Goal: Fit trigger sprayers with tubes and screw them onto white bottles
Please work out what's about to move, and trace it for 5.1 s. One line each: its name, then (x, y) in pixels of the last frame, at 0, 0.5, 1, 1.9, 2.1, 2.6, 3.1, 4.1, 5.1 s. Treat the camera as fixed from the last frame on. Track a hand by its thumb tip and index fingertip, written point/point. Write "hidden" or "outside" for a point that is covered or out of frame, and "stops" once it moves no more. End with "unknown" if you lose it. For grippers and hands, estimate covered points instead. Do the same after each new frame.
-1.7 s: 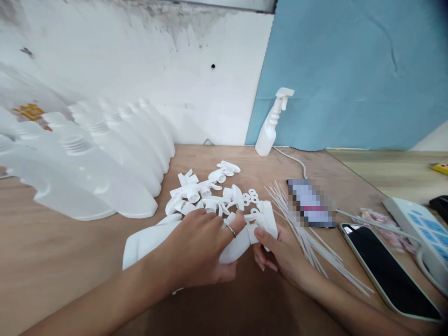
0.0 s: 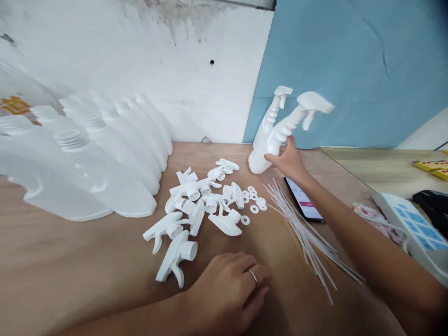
white bottle with trigger sprayer: (279, 138) (255, 124) stops
white trigger sprayer head: (225, 224) (225, 224) (225, 224) (238, 238) (241, 251) (240, 240) (235, 244) (237, 240) (241, 241)
small white ring washer: (245, 220) (245, 220) (245, 220) (247, 224) (252, 219) (246, 228) (238, 240) stops
left hand: (332, 293)/(342, 283) (331, 298)/(338, 300) (330, 298)/(338, 300) (309, 253)/(321, 232) (310, 247)/(315, 229) (303, 246)/(314, 216) (307, 247)/(302, 218) (308, 245)/(305, 227) (312, 247)/(307, 234)
right hand: (333, 154)/(346, 136) (319, 141)/(326, 129) (318, 136)/(331, 121) (317, 225)/(312, 223) (321, 219)/(320, 222) (321, 235)/(316, 235) (318, 244)/(307, 242) (306, 258)/(303, 236) (332, 212)/(324, 204)

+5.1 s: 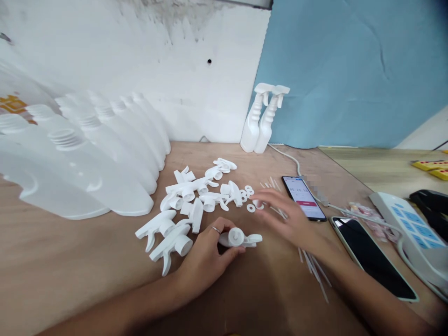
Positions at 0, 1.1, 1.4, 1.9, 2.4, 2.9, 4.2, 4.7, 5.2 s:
white trigger sprayer head: (238, 239) (239, 240) (239, 242) (239, 241) (239, 241) (238, 237) (301, 177) (320, 175) (321, 176)
white plastic bottle: (105, 181) (105, 181) (105, 181) (105, 181) (105, 181) (105, 181) (105, 181) (139, 188) (154, 207)
thin translucent dip tube: hidden (281, 176) (342, 196) (340, 209) (332, 201) (316, 188) (277, 156) (266, 174) (258, 184)
left hand: (307, 245)/(303, 232) (310, 247)/(306, 231) (310, 248)/(307, 232) (312, 248)/(309, 236) (314, 250)/(315, 238) (311, 241)/(313, 231) unknown
right hand: (328, 211)/(320, 203) (326, 209)/(319, 216) (320, 229)/(315, 232) (320, 230)/(314, 234) (316, 228)/(313, 236) (311, 222)/(313, 232) (372, 179)/(373, 176) (390, 172)/(391, 171) (389, 173)/(388, 167)

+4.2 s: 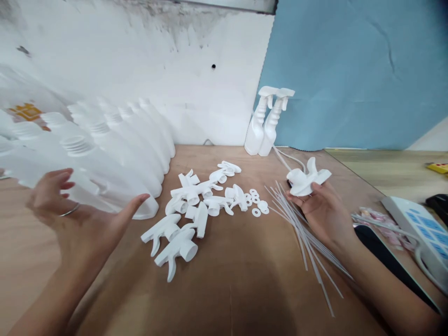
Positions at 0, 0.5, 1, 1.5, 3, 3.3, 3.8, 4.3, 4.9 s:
white trigger sprayer head: (307, 180) (324, 179) (325, 181) (267, 213) (268, 220) (266, 219) (273, 226) (272, 221) (271, 229)
white plastic bottle: (112, 184) (149, 192) (163, 212) (186, 230) (193, 238) (190, 238) (193, 242) (196, 241) (184, 255)
thin translucent dip tube: (282, 160) (271, 177) (263, 187) hidden hidden hidden hidden hidden hidden
right hand: (380, 183)/(381, 180) (399, 175)/(400, 175) (398, 177)/(397, 171) (337, 211)/(331, 204) (320, 232)/(322, 208) (318, 238)/(317, 223) (323, 229)/(329, 239) (323, 230)/(322, 242) (324, 241)/(323, 250)

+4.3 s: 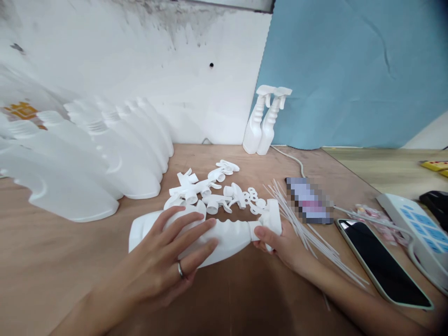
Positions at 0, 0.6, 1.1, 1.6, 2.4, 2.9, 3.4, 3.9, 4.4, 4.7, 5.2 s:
white trigger sprayer head: (270, 219) (269, 227) (269, 228) (284, 117) (250, 97) (255, 98) stops
white plastic bottle: (194, 240) (181, 254) (178, 254) (220, 176) (242, 129) (247, 132) stops
white trigger sprayer head: (176, 249) (176, 249) (176, 249) (176, 249) (176, 249) (176, 249) (186, 255) (241, 244) (234, 238) (236, 239) (239, 234)
small white ring washer: hidden hidden hidden hidden hidden (262, 207) (257, 211) (257, 212) (243, 234) (241, 235) (240, 228)
left hand: (262, 260)/(286, 244) (303, 256)/(313, 214) (305, 255)/(312, 221) (292, 167)/(285, 153) (308, 132)/(302, 130) (315, 137)/(310, 134) (243, 276)/(262, 251) (305, 261)/(320, 237) (301, 247)/(308, 234) (300, 248)/(304, 229) (299, 250)/(308, 239)
right hand: (321, 228)/(320, 240) (322, 239)/(321, 248) (322, 239)/(320, 244) (351, 191)/(342, 194) (332, 209)/(321, 204) (333, 211)/(324, 202) (329, 213)/(320, 205) (329, 217)/(321, 210) (317, 244)/(309, 235) (313, 248)/(305, 238) (315, 244)/(307, 234)

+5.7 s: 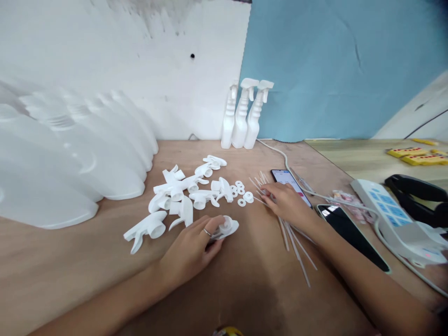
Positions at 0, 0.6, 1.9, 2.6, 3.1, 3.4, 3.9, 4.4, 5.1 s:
white trigger sprayer head: (225, 229) (227, 233) (227, 236) (216, 234) (284, 189) (310, 168) (317, 163) (294, 174) (264, 198)
white plastic bottle: (38, 182) (38, 182) (38, 182) (38, 182) (38, 182) (38, 182) (131, 214) (138, 220) (175, 208)
thin translucent dip tube: hidden (298, 209) (251, 181) (207, 175) (247, 157) (261, 186) (257, 186) (242, 206) hidden
small white ring washer: (226, 224) (228, 229) (229, 235) hidden hidden hidden hidden hidden hidden
left hand: (286, 237)/(294, 222) (287, 241)/(297, 219) (294, 243)/(297, 227) (287, 238)/(291, 223) unknown
right hand: (333, 195)/(328, 193) (340, 187)/(329, 180) (296, 223)/(298, 230) (303, 235)/(288, 224) (343, 199)/(348, 178) (374, 167)/(362, 165) (385, 160)/(375, 163) (363, 171)/(349, 174) (325, 198)/(318, 192)

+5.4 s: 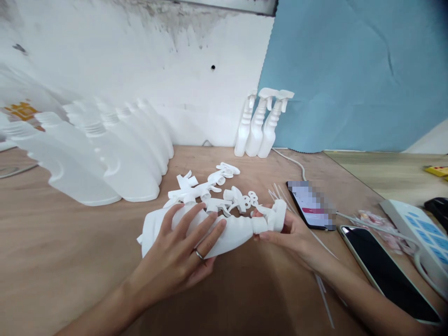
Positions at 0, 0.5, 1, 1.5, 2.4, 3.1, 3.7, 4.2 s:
white trigger sprayer head: (273, 217) (270, 217) (268, 218) (274, 222) (259, 231) (258, 235) (230, 89) (220, 94)
white plastic bottle: (199, 233) (200, 237) (201, 241) (206, 246) (186, 264) (180, 267) (210, 163) (221, 129)
left hand: (276, 251)/(292, 225) (279, 254)/(293, 228) (282, 256)/(295, 229) (286, 264)/(298, 233) (309, 276)/(310, 211) (303, 268)/(306, 233) (274, 166)/(275, 152) (295, 132)/(287, 124)
right hand: (328, 235)/(326, 214) (327, 226)/(329, 209) (325, 228)/(328, 208) (325, 225)/(336, 239) (311, 238)/(318, 243) (311, 244)/(314, 248) (335, 208)/(327, 209) (329, 218)/(319, 210)

